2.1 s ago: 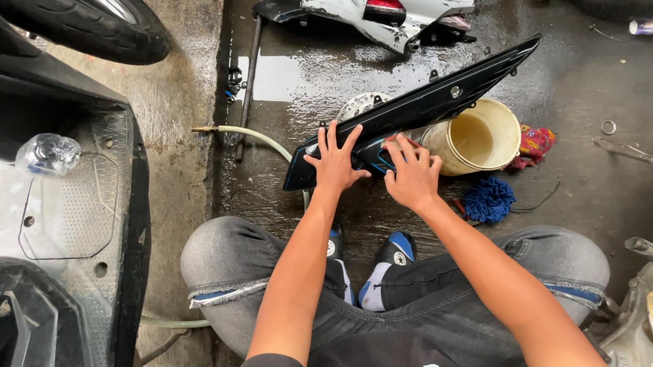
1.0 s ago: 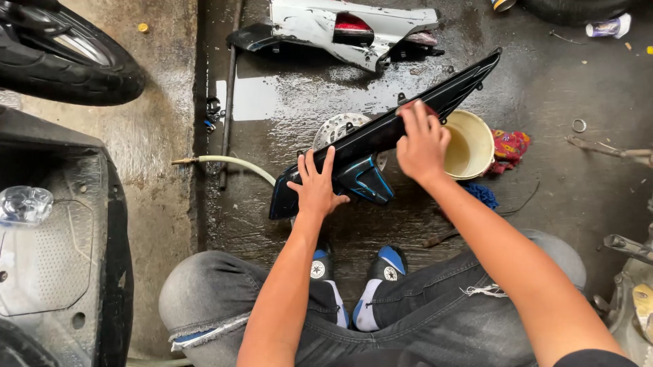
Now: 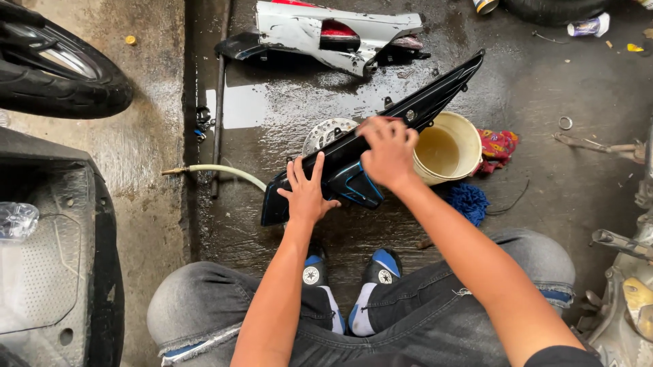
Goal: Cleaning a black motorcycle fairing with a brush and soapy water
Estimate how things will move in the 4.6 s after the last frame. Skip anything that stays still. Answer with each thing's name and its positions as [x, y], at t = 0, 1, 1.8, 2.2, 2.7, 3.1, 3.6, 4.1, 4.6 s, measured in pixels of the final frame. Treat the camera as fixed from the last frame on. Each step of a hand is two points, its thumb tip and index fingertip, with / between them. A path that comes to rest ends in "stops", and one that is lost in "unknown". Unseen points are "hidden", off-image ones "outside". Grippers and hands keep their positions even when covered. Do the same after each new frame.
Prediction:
red-brown sandpaper piece: [382, 122] [393, 113] [391, 126] [390, 132] [412, 122] [430, 114] [415, 121] [427, 103] [386, 127]
right hand: [369, 150]/[362, 132] [380, 145]/[372, 126] [384, 147]/[391, 114] [373, 164]/[383, 130] [378, 167]/[385, 130] [426, 129]/[429, 109] [419, 135]/[411, 127] [425, 115]/[422, 93] [393, 147]/[377, 128]

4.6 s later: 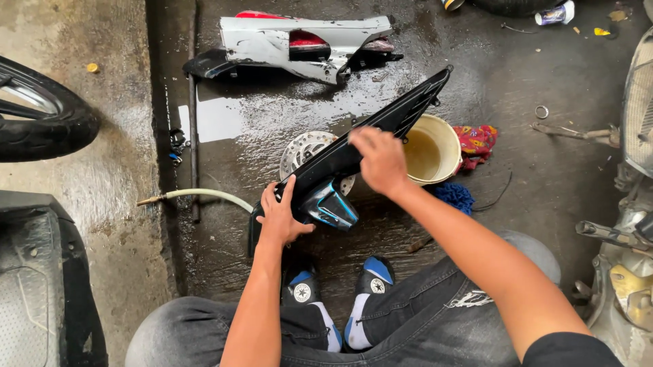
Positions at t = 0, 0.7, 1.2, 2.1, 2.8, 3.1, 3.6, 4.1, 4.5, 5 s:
red-brown sandpaper piece: [359, 135] hidden hidden hidden hidden hidden hidden hidden hidden [350, 145]
right hand: [368, 154]/[350, 137] [425, 123]/[419, 93] [458, 108]/[450, 96] [462, 105]/[448, 102] [431, 110]/[421, 110] [392, 132]/[380, 131] [391, 142]/[382, 130] [371, 157]/[372, 136] [347, 172]/[343, 149] [337, 172]/[340, 146]

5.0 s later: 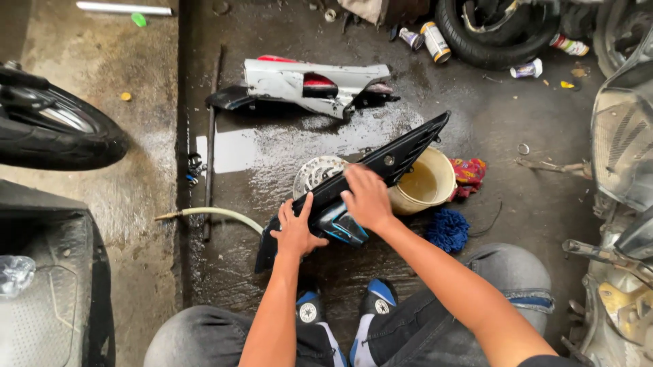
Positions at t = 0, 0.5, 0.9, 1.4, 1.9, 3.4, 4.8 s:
red-brown sandpaper piece: [355, 169] [354, 180] [338, 185] [341, 180] [347, 192] [386, 165] [359, 147]
left hand: [327, 244]/[310, 195] [332, 248]/[312, 199] [330, 239]/[308, 194] [331, 239]/[307, 194] [338, 199]/[321, 178] [388, 160]/[385, 159] [358, 149]/[356, 140]
right hand: [343, 194]/[345, 170] [338, 208]/[339, 183] [325, 217]/[322, 192] [336, 206]/[328, 185] [345, 191]/[337, 179] [396, 146]/[389, 148] [368, 154]/[357, 140]

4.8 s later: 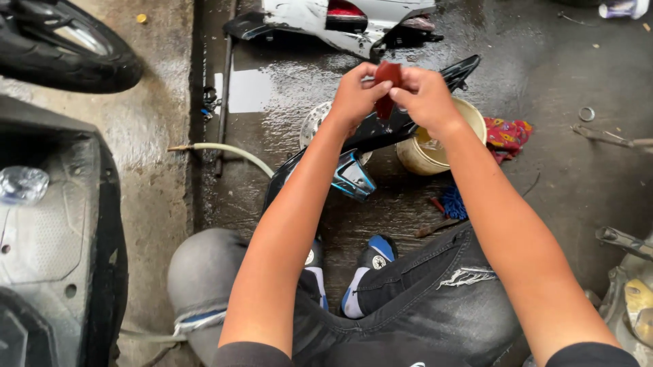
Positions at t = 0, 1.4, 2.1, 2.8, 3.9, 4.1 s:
black motorcycle fairing with blue decal: [362, 137] [349, 130] [354, 124] [351, 126] [352, 125] [357, 124]
left hand: [386, 88]/[385, 77] [331, 196]/[312, 135] stops
right hand: [395, 95]/[385, 77] [360, 124]/[367, 104] [326, 151]/[326, 130] [336, 149]/[337, 130] [341, 140]/[336, 120] [391, 103]/[392, 87]

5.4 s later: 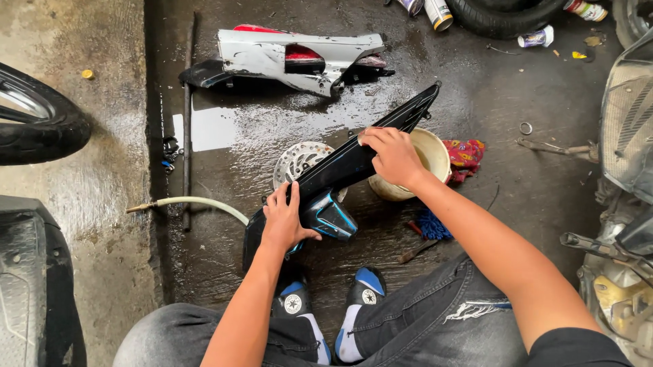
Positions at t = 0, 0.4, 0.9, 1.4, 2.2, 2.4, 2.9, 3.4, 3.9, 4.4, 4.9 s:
black motorcycle fairing with blue decal: [339, 169] [337, 167] [336, 168] [336, 170] [336, 169] [334, 168] [331, 171] [334, 169] [319, 168] [340, 183] [340, 183]
red-brown sandpaper piece: hidden hidden [408, 105] [406, 107] [368, 132] [364, 132] [360, 139] [355, 147] [350, 155] [308, 177] [326, 191]
left hand: [320, 240]/[296, 183] [321, 238]/[296, 182] [320, 238]/[296, 182] [320, 238]/[297, 181] [321, 238]/[297, 181] [321, 237]/[296, 180] [320, 237]/[305, 179] [322, 237]/[307, 179] [317, 173]/[301, 149] [313, 176]/[305, 168] [332, 185]/[327, 181]
right hand: [379, 157]/[363, 144] [404, 127]/[393, 120] [416, 103]/[412, 104] [412, 103]/[408, 106] [372, 124]/[371, 130] [370, 127]/[366, 133] [325, 156]/[326, 160] [310, 168]/[309, 173] [355, 148]/[354, 135] [400, 119]/[402, 122] [410, 174]/[402, 182]

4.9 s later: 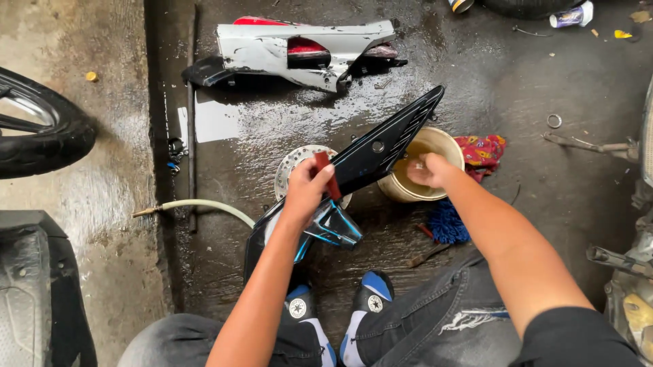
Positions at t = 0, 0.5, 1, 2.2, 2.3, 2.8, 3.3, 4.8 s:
black motorcycle fairing with blue decal: [343, 169] [343, 169] [343, 169] [343, 169] [343, 169] [343, 169] [343, 169] [340, 143]
red-brown sandpaper piece: [328, 174] [397, 139] [351, 122] [382, 126] [385, 129] [320, 135] [363, 135] [276, 151]
left hand: [334, 168]/[330, 165] [402, 130]/[402, 124] [357, 129]/[355, 123] [382, 120]/[379, 114] [385, 123]/[380, 117] [320, 127]/[316, 118] [364, 125]/[362, 119] [277, 147]/[270, 139]
right hand: [422, 153]/[413, 163] [409, 99]/[400, 109] [409, 164]/[408, 168] [412, 144]/[410, 155] [401, 129]/[396, 143] [423, 151]/[426, 152] [392, 121]/[390, 137] [301, 161]/[296, 146]

